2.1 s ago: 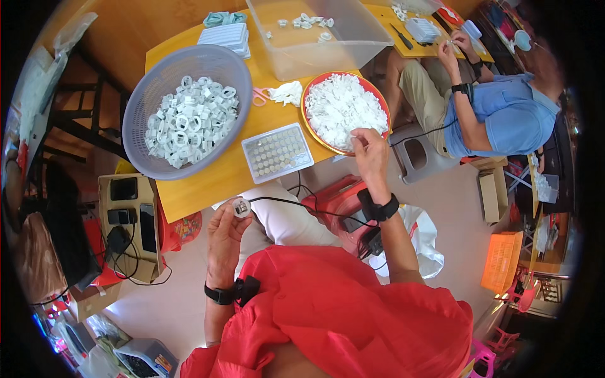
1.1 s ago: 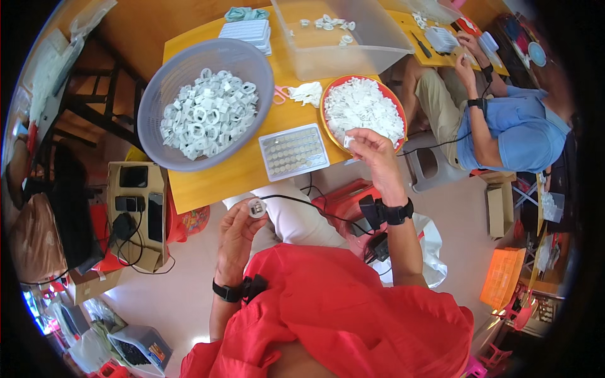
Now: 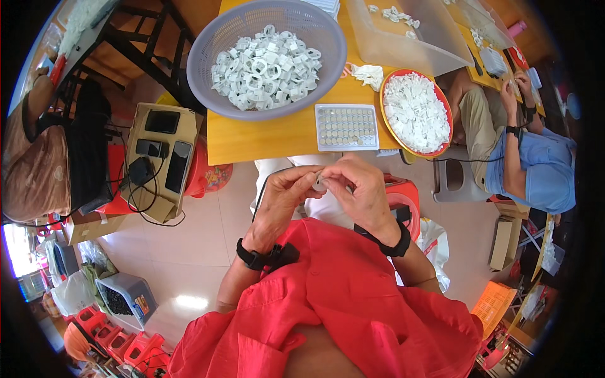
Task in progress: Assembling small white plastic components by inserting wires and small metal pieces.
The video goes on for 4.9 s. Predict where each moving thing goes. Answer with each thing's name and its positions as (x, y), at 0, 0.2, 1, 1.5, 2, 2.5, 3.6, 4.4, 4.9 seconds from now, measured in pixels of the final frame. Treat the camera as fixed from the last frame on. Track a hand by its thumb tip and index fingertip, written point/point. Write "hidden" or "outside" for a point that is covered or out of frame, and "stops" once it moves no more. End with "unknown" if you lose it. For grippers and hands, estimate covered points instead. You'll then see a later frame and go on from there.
white plastic ring housing: (320, 182) (322, 180) (326, 176) (326, 174) (323, 174) (322, 175) (310, 171) (390, 39) hidden
left hand: (311, 176)/(321, 170) (315, 178)/(324, 171) (321, 177)/(326, 167) (321, 175)/(324, 169) (318, 182)/(319, 165) (315, 184)/(318, 166) (305, 180)/(306, 172) (298, 170)/(298, 151) (286, 172)/(291, 164)
right hand: (330, 181)/(330, 175) (329, 180)/(332, 172) (327, 174)/(333, 173) (324, 173)/(329, 173) (328, 175)/(327, 165) (331, 180)/(327, 168) (316, 179)/(322, 171) (392, 53)/(392, 48) (299, 81)/(296, 76)

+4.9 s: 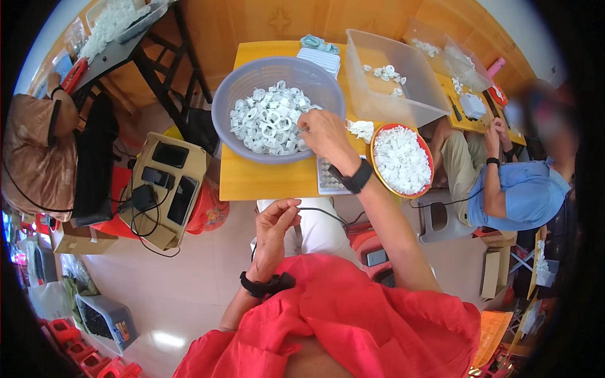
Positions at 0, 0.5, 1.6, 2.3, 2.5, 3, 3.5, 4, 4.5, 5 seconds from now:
white plastic ring housing: hidden (300, 127) (308, 203) (315, 203) (310, 203) (308, 205) (315, 206) (318, 210) stops
silver button cell: hidden hidden hidden hidden hidden (350, 188) (319, 205) (319, 210) (327, 210) (321, 211)
left hand: (293, 210)/(297, 203) (285, 208)/(288, 199) (304, 205)/(304, 196) (306, 207)/(311, 197) (300, 206)/(306, 197) (297, 206)/(303, 197) (306, 208)/(312, 198) (312, 211)/(317, 203) (311, 211)/(317, 205) (314, 214)/(319, 209)
right hand: (307, 133)/(304, 129) (302, 124)/(297, 126) (312, 203)/(312, 198) (325, 207)/(325, 206) (350, 196)/(352, 195) (352, 187)/(354, 185) (327, 207)/(327, 203) (328, 213)/(326, 206) (332, 215)/(337, 211) (326, 224)/(322, 216)

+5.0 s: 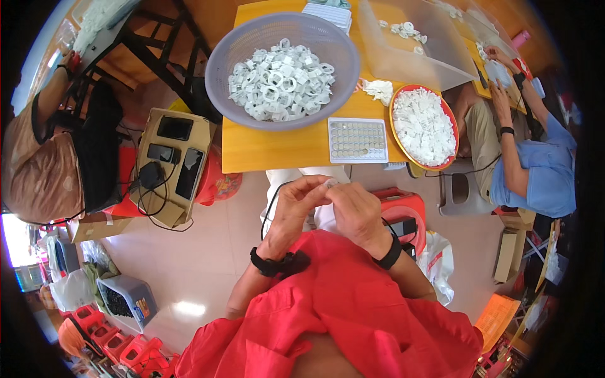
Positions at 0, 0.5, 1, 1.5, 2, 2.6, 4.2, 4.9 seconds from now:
white plastic ring housing: (331, 184) (326, 183) (323, 181) (323, 182) (321, 185) (321, 189) (318, 187) (304, 183)
silver button cell: hidden (366, 151) (362, 147) (330, 179) (321, 184) hidden hidden hidden
left hand: (323, 187)/(329, 180) (313, 182)/(321, 174) (310, 180)/(317, 173) (312, 182)/(320, 174) (314, 185)/(320, 177) (314, 186)/(319, 181) (308, 186)/(314, 180) (293, 184)/(299, 176)
right hand: (336, 198)/(331, 190) (370, 154)/(372, 150) (367, 153)/(369, 146) (337, 181)/(339, 175) (334, 186)/(327, 177) (332, 193)/(324, 183) (331, 179)/(332, 173) (407, 142)/(410, 134)

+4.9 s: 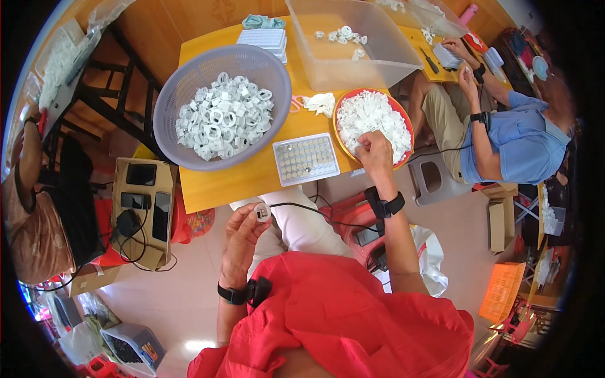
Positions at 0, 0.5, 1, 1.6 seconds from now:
small white plastic cover: (360, 146) (362, 143) (327, 163) (298, 192)
right hand: (361, 148)/(362, 140) (366, 142)/(366, 138) (333, 163)/(326, 157) (304, 190)/(298, 180)

